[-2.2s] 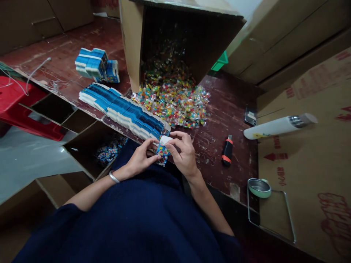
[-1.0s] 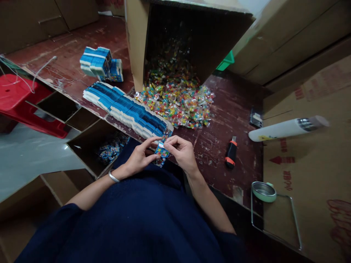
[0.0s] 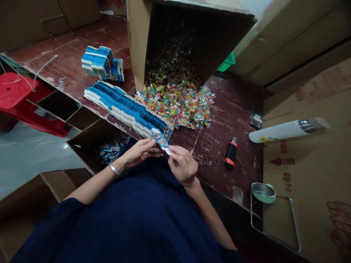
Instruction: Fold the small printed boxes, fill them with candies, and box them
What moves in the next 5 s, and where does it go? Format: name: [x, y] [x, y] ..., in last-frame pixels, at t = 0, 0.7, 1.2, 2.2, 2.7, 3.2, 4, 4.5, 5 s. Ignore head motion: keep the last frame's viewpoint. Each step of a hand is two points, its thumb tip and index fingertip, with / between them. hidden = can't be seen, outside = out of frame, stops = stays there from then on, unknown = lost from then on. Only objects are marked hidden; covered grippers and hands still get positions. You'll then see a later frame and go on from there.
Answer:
small blue printed box: [161, 141] [158, 154] [162, 150] [160, 157] [159, 161] [142, 147] [168, 156] [167, 155] [165, 154]
clear packet of colorful candies: hidden hidden hidden hidden hidden [193, 124] [180, 141] [173, 147] hidden
left hand: [157, 141]/[160, 146] [162, 159]/[164, 154] [162, 155]/[157, 138] [159, 159]/[162, 140] [159, 159]/[158, 150] [140, 147]/[138, 140] [167, 158]/[169, 154] [166, 160]/[166, 149] [165, 158]/[164, 144]
right hand: [170, 155]/[166, 156] [164, 153]/[171, 148] [166, 146]/[172, 138] [163, 143]/[167, 148] [168, 155]/[162, 153] [192, 127]/[190, 127] [185, 138]/[184, 139] [173, 142]/[174, 146] [167, 143]/[169, 149]

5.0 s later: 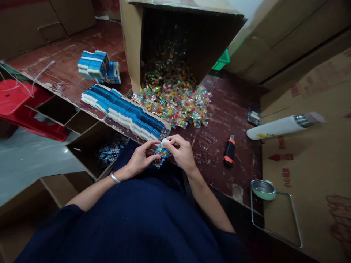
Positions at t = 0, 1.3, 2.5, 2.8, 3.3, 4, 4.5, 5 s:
small blue printed box: hidden [164, 134] [154, 142] [153, 155] [156, 151] [156, 158] [157, 156] [154, 159]
left hand: [162, 157]/[161, 144] [158, 154]/[157, 142] [154, 138]/[158, 139] [156, 164]/[163, 151] [159, 152]/[155, 145] [157, 155]/[157, 147] [157, 156]/[153, 145] [156, 156]/[157, 148]
right hand: [163, 142]/[166, 149] [161, 143]/[162, 147] [159, 160]/[155, 161] [155, 159]/[157, 148] [160, 148]/[165, 147] [161, 146]/[163, 151] [158, 145]/[162, 147] [157, 155]/[158, 153]

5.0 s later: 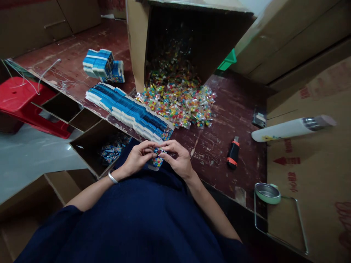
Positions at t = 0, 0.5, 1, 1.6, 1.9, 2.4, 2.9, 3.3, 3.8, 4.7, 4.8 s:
small blue printed box: [157, 159] [139, 168] [166, 151] [165, 155] [163, 155] [161, 156] hidden hidden hidden hidden hidden
small blue printed box: hidden hidden hidden hidden hidden [168, 134] [168, 134] [167, 135] [152, 143] [156, 157] [156, 157]
clear packet of colorful candies: hidden [186, 124] [182, 142] hidden hidden hidden hidden hidden hidden hidden hidden
left hand: [159, 155]/[160, 148] [135, 167]/[140, 162] [163, 155]/[165, 148] [168, 157]/[165, 146] [167, 156]/[159, 143] [163, 157]/[164, 144] [132, 146]/[135, 140] [154, 153]/[152, 153] [156, 143]/[162, 139] [153, 152]/[166, 160] [150, 148]/[167, 157]
right hand: [160, 154]/[161, 153] [186, 124]/[189, 123] [188, 140]/[188, 139] [169, 149]/[170, 148] [168, 145]/[171, 145] [166, 144]/[168, 149] [162, 147]/[163, 143] [168, 147]/[165, 146] [162, 162]/[159, 159] [170, 145]/[171, 149] [171, 145]/[171, 148]

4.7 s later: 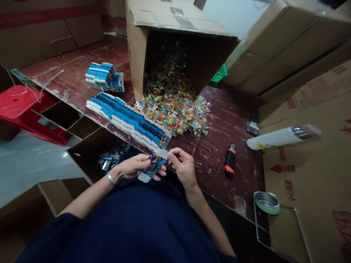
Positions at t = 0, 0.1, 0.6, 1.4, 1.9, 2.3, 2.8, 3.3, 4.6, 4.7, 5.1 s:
small blue printed box: [154, 165] [154, 166] [155, 164] [159, 163] [158, 165] [158, 163] [157, 164] [152, 171] [160, 158] [161, 163] [158, 161]
left hand: [150, 161]/[164, 168] [148, 156]/[165, 166] [155, 164]/[165, 165] [161, 158]/[160, 147] [160, 159]/[156, 152] [159, 163]/[156, 152] [161, 163]/[163, 151] [153, 166]/[149, 159] [162, 160]/[162, 148] [163, 163]/[162, 154] [161, 163]/[157, 151]
right hand: [168, 154]/[168, 157] [169, 153]/[169, 157] [161, 167]/[160, 156] [164, 155]/[164, 147] [163, 153]/[165, 151] [161, 150]/[164, 154] [162, 153]/[165, 157] [178, 140]/[180, 134] [167, 155]/[167, 148] [165, 157]/[164, 155] [162, 153]/[165, 154]

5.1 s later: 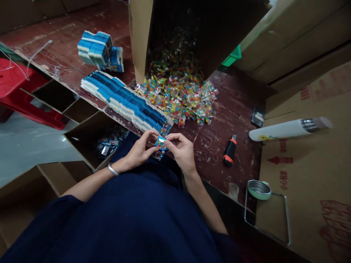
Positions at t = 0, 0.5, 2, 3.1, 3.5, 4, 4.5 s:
small blue printed box: hidden [166, 128] [155, 145] [156, 149] [154, 150] [155, 152] [139, 158]
left hand: [162, 149]/[159, 138] [155, 150]/[159, 140] [160, 148]/[160, 146] [157, 149]/[155, 138] [157, 149]/[152, 136] [158, 150]/[160, 138] [136, 157]/[144, 149]
right hand: [164, 140]/[167, 141] [164, 142]/[161, 145] [160, 146]/[166, 140] [162, 140]/[164, 138] [160, 140]/[162, 141] [162, 140]/[163, 146] [181, 123]/[186, 121]

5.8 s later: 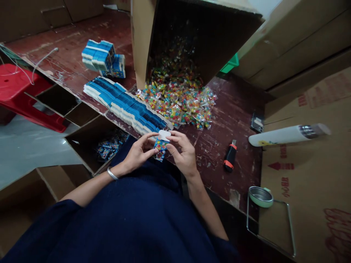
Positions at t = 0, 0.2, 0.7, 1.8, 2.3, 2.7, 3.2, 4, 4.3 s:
small blue printed box: hidden hidden [165, 133] [165, 133] [165, 133] [164, 133] [155, 143] [158, 148] [161, 154]
left hand: [160, 151]/[159, 135] [163, 155]/[161, 145] [161, 155]/[156, 142] [149, 149]/[147, 149] [153, 153]/[149, 154] [153, 153]/[148, 153] [156, 143]/[160, 138] [160, 150]/[156, 141] [161, 158]/[162, 143]
right hand: [168, 143]/[167, 139] [165, 144]/[164, 147] [160, 145]/[164, 145] [160, 146]/[163, 140] [160, 145]/[163, 140] [166, 145]/[163, 145] [158, 162]/[156, 155] [164, 146]/[168, 141] [167, 148]/[167, 145]

